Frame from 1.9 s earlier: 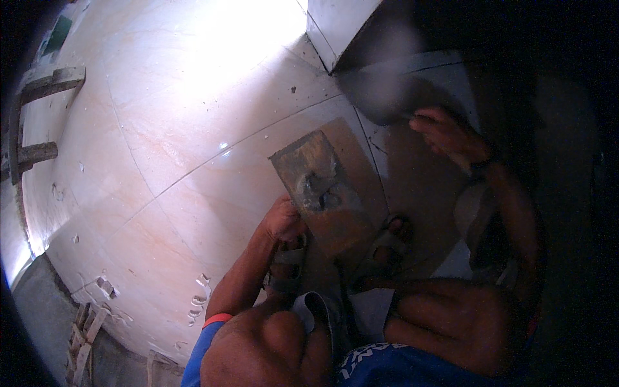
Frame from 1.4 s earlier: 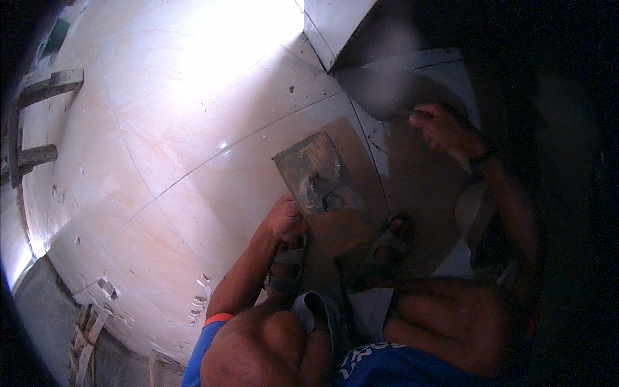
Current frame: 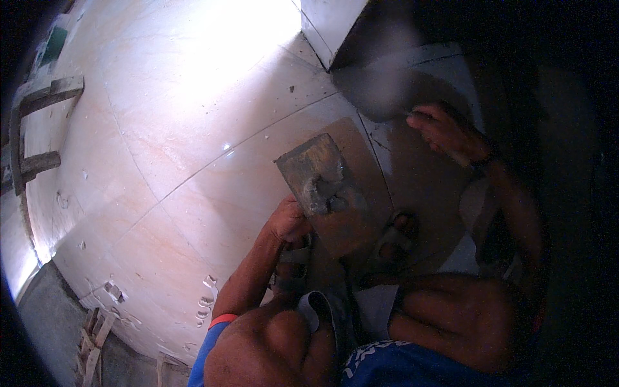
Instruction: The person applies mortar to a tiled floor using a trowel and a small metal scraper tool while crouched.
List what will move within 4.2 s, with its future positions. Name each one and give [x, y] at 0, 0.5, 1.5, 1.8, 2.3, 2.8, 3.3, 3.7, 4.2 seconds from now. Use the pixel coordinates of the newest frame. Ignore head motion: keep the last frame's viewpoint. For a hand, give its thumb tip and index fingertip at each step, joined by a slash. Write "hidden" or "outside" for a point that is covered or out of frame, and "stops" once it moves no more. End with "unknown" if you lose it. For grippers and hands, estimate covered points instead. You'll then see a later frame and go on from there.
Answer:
rectangular metal plastering float: [326, 194] [323, 194] [325, 194] [326, 194] [323, 194] [327, 191] [336, 200] [323, 182] [319, 177]
pointed trowel with wooden handle: [393, 105] [404, 98] [406, 85] [404, 78] [429, 85] [411, 137] [412, 168] [413, 179] [409, 180]
left hand: [314, 200]/[323, 191] [311, 200]/[319, 189] [312, 200]/[323, 192] [313, 200]/[324, 191] [311, 200]/[321, 189] [311, 200]/[320, 191] [314, 204]/[326, 194] [306, 188]/[318, 182] [300, 192]/[313, 187]
right hand: [408, 120]/[413, 112] [423, 115]/[424, 109] [430, 109]/[430, 88] [431, 106]/[431, 86] [447, 117]/[450, 99] [447, 172]/[437, 159] [453, 188]/[444, 160] [461, 188]/[465, 156] [450, 181]/[443, 168]

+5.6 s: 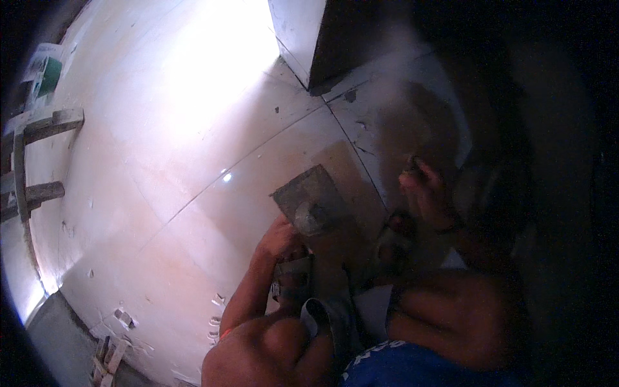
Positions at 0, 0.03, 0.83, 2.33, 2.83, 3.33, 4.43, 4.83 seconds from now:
rectangular metal plastering float: [320, 216] [316, 216] [260, 244] [280, 244] [282, 246] [279, 243] [279, 242] [281, 227]
pointed trowel with wooden handle: [406, 143] [405, 144] [343, 130] [426, 150] [421, 122] [411, 104] [357, 133] [389, 160]
left hand: [306, 219]/[311, 215] [300, 221]/[305, 217] [241, 238]/[251, 224] [260, 247]/[270, 232] [260, 251]/[273, 235] [260, 248]/[270, 231] [259, 249]/[277, 226] [264, 240]/[274, 226]
right hand: [408, 175]/[406, 164] [404, 175]/[400, 166] [345, 139]/[331, 138] [441, 189]/[445, 172] [438, 156]/[442, 151] [431, 133]/[434, 120] [374, 147]/[350, 153] [409, 191]/[392, 187]

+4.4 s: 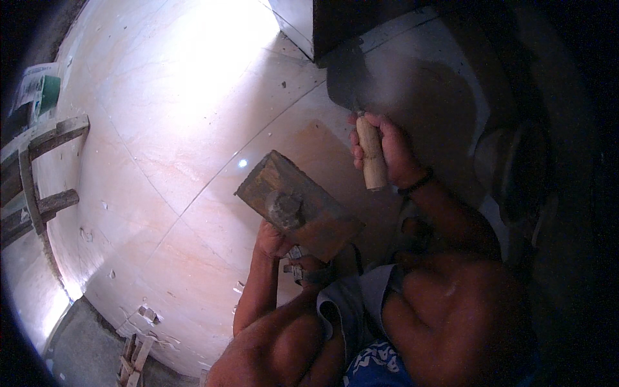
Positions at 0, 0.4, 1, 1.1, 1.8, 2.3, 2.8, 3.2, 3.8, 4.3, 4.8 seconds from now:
rectangular metal plastering float: [299, 206] [298, 194] [298, 169] [301, 167] [310, 169] [312, 178] [313, 178] [314, 177] [311, 179] [317, 182] [313, 184]
pointed trowel with wooden handle: [356, 104] [386, 124] [385, 189] [380, 184] [400, 144] [407, 101] [400, 74] [393, 65] [397, 67] [395, 108] [370, 104]
left hand: [283, 214]/[295, 194] [285, 208]/[291, 195] [286, 183]/[295, 170] [288, 180]/[298, 167] [300, 178]/[308, 168] [300, 190]/[309, 178] stops
right hand: [372, 114]/[352, 121] [406, 148]/[391, 147] [422, 194]/[417, 173] [418, 191]/[414, 170] [421, 164]/[423, 150] [424, 124]/[429, 113] [422, 99]/[424, 84] [417, 87]/[417, 69] [424, 87]/[423, 70] [413, 125]/[402, 132] [388, 116]/[373, 124]

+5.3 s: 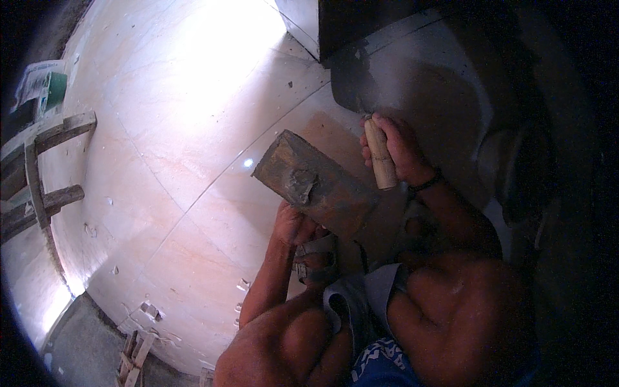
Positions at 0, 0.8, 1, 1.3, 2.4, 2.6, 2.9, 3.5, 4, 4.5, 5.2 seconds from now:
pointed trowel with wooden handle: [362, 104] [384, 107] [375, 107] [381, 96] [422, 74] [398, 88] [379, 101] [417, 74] [396, 90] [380, 95] [413, 73]
left hand: [303, 194]/[311, 181] [298, 196]/[306, 183] [301, 194]/[308, 180] [299, 197]/[305, 181] [300, 194]/[310, 182] [291, 198]/[300, 185] [297, 196]/[305, 181] [297, 193]/[308, 180] [302, 191]/[316, 179] [300, 192]/[311, 179] [308, 189]/[320, 178]
right hand: [378, 116]/[365, 126] [403, 125]/[397, 134] [400, 119]/[395, 130] [391, 114]/[388, 125] [447, 93]/[437, 101] [421, 103]/[415, 112] [404, 107]/[401, 117] [440, 83]/[432, 95] [418, 122]/[421, 102] [397, 121]/[402, 107] [420, 99]/[426, 84]

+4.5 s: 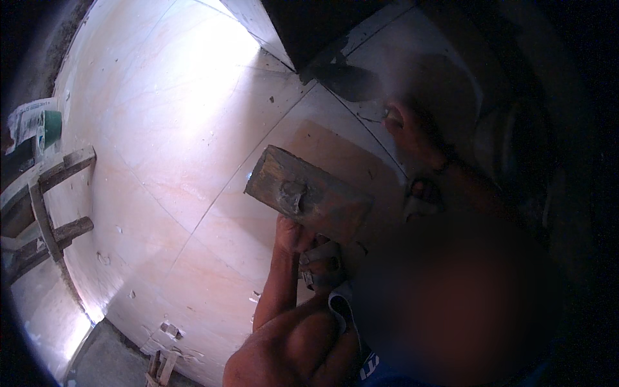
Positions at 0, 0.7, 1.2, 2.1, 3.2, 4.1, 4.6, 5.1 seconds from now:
rectangular metal plastering float: [308, 194] [314, 190] [315, 189] [310, 193] [305, 176] [335, 170] [327, 177] [330, 179]
pointed trowel with wooden handle: [368, 95] [400, 66] [407, 72] [369, 79] [389, 167] [397, 163] [426, 92] [411, 52]
left hand: [299, 203]/[309, 189] [306, 200]/[317, 187] [300, 202]/[311, 189] [298, 202]/[309, 186] [299, 188]/[307, 175] [324, 187]/[334, 182] [319, 188]/[326, 177] [320, 194]/[327, 180]
right hand: [388, 119]/[392, 103] [411, 92]/[415, 75] [415, 100]/[417, 94] [386, 88]/[370, 101] [424, 181]/[425, 155] [424, 177]/[427, 157] [436, 112]/[443, 104] [433, 70]/[434, 54]

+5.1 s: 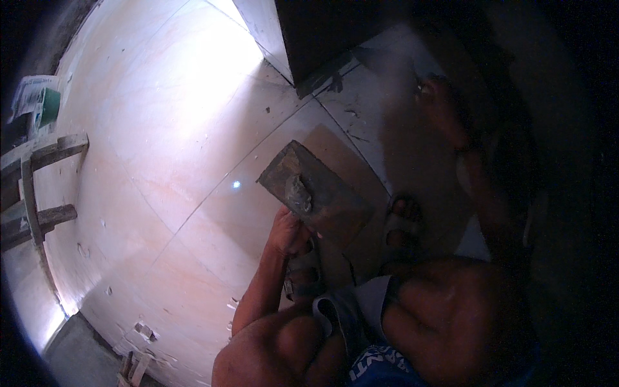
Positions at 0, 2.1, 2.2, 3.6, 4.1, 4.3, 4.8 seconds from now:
rectangular metal plastering float: [314, 193] [309, 199] [308, 199] [302, 199] stops
pointed trowel with wooden handle: [402, 77] [383, 99] [381, 98] [374, 110] [375, 95] [365, 106] [340, 130]
left hand: [304, 207]/[311, 194] [299, 209]/[307, 198] [299, 208]/[307, 197] [292, 209]/[300, 196] stops
right hand: [421, 95]/[424, 80] [397, 109]/[383, 121] [394, 108]/[380, 119] [387, 123]/[371, 131] [387, 97]/[374, 109] [379, 109]/[367, 120] [365, 134]/[349, 150]

